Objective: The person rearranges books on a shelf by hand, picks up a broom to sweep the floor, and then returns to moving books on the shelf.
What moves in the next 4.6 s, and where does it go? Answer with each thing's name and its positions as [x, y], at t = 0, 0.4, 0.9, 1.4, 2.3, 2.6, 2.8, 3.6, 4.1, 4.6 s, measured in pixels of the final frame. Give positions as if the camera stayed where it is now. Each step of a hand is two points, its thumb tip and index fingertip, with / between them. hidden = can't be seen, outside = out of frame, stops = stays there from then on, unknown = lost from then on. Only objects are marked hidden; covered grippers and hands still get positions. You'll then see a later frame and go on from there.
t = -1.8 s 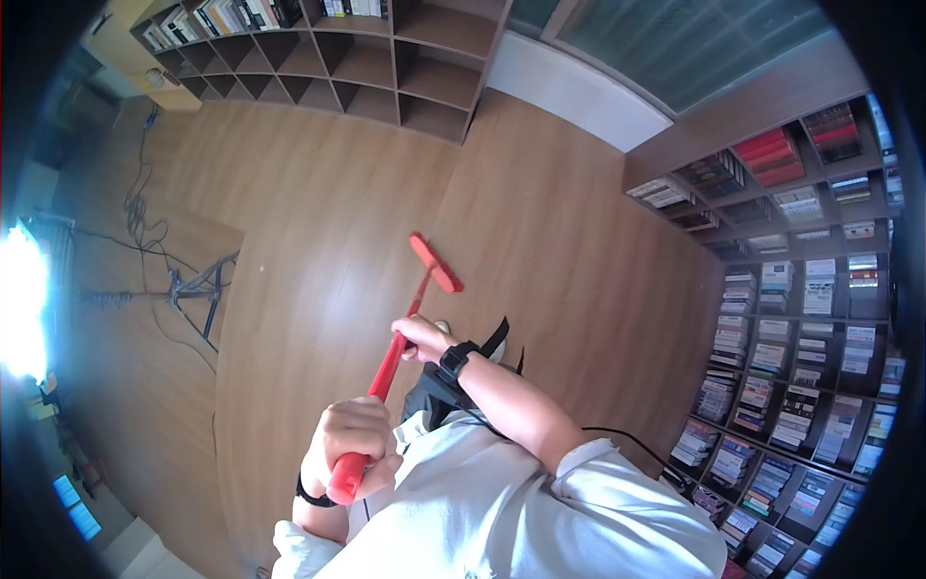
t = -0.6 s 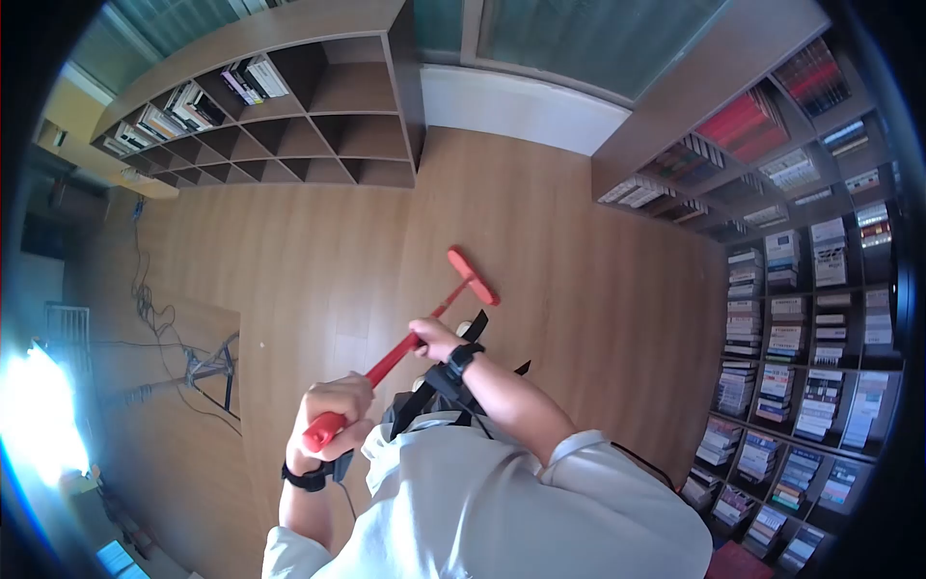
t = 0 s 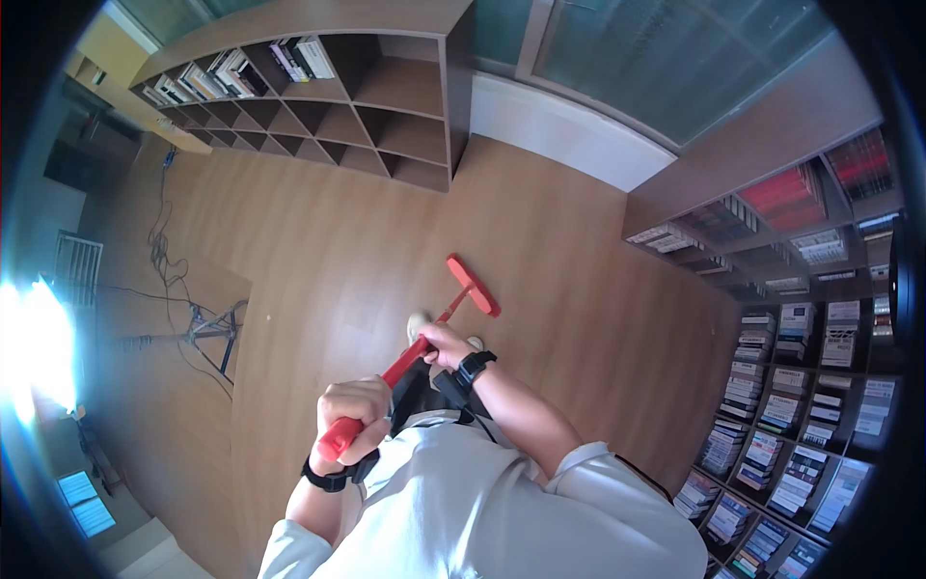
red broom: [433, 330] [469, 283] [347, 239] [440, 192] [488, 102] [500, 88] [507, 91] [486, 91] [530, 117] [450, 145]
left hand: [388, 429]/[366, 431] [427, 374]/[400, 366] [263, 299]/[247, 295] [368, 240]/[343, 233] [482, 95]/[473, 93] [484, 64]/[470, 62] [500, 69]/[491, 66] [461, 65]/[442, 59] [535, 99]/[520, 94] [405, 146]/[385, 142]
right hand: [419, 331]/[419, 337] [482, 291]/[483, 294] [362, 266]/[363, 268] [451, 220]/[452, 223] [462, 146]/[463, 149] [485, 144]/[483, 138] [499, 142]/[497, 137] [461, 138]/[464, 139] [517, 154]/[520, 153] [429, 196]/[432, 196]

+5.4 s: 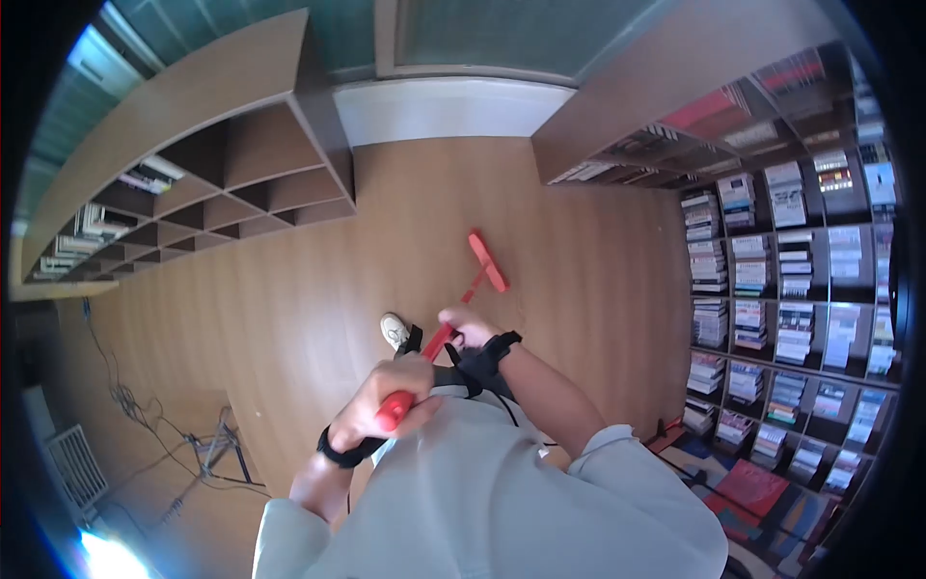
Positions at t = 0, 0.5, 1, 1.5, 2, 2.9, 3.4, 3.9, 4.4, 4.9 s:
red broom: [454, 317] [480, 366] [589, 341] [588, 341] [600, 256] [606, 148] [685, 90] [662, 52] [648, 34] [628, 32]
left hand: [433, 403]/[410, 405] [531, 489]/[503, 504] [660, 420]/[648, 420] [643, 399]/[635, 399] [679, 315]/[676, 313] [660, 110]/[656, 123] [688, 37]/[686, 54] [676, 8]/[672, 19] outside/[656, 3] outside
right hand: [441, 317]/[444, 324] [439, 373]/[444, 380] [560, 324]/[564, 327] [536, 330]/[539, 332] [558, 252]/[562, 256] [588, 155]/[582, 146] [646, 159]/[639, 160] [662, 161]/[654, 166] [661, 156]/[654, 162] [661, 148]/[653, 153]

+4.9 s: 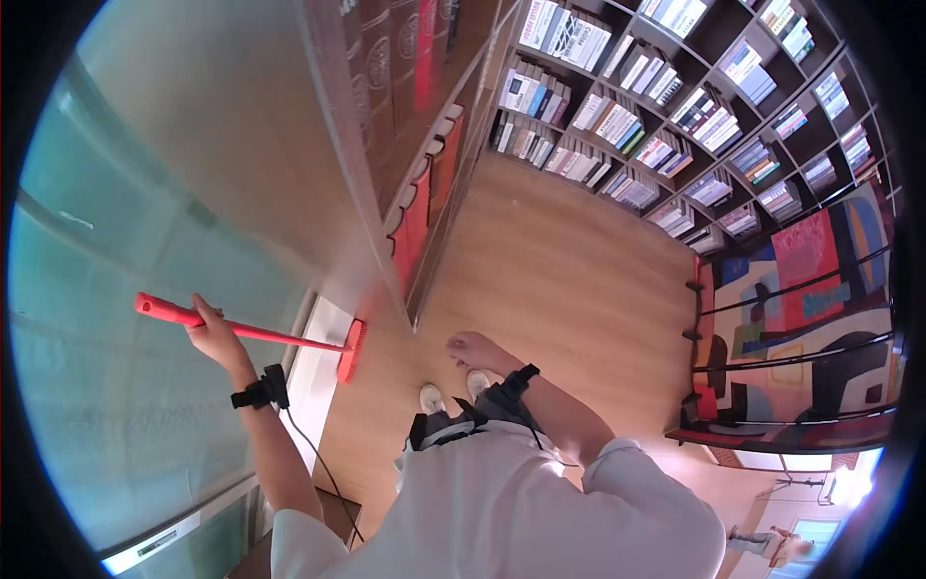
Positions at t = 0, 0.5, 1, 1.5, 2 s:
red broom: [265, 334] [263, 336] [387, 340] hidden hidden
left hand: [197, 296]/[206, 306] [230, 313]/[207, 339] [359, 380]/[349, 400] [503, 254]/[486, 251] [541, 114]/[522, 90]
right hand: [448, 348]/[448, 351] [490, 333]/[488, 339] [539, 273]/[535, 280] [577, 238]/[572, 246] [570, 153]/[566, 156]

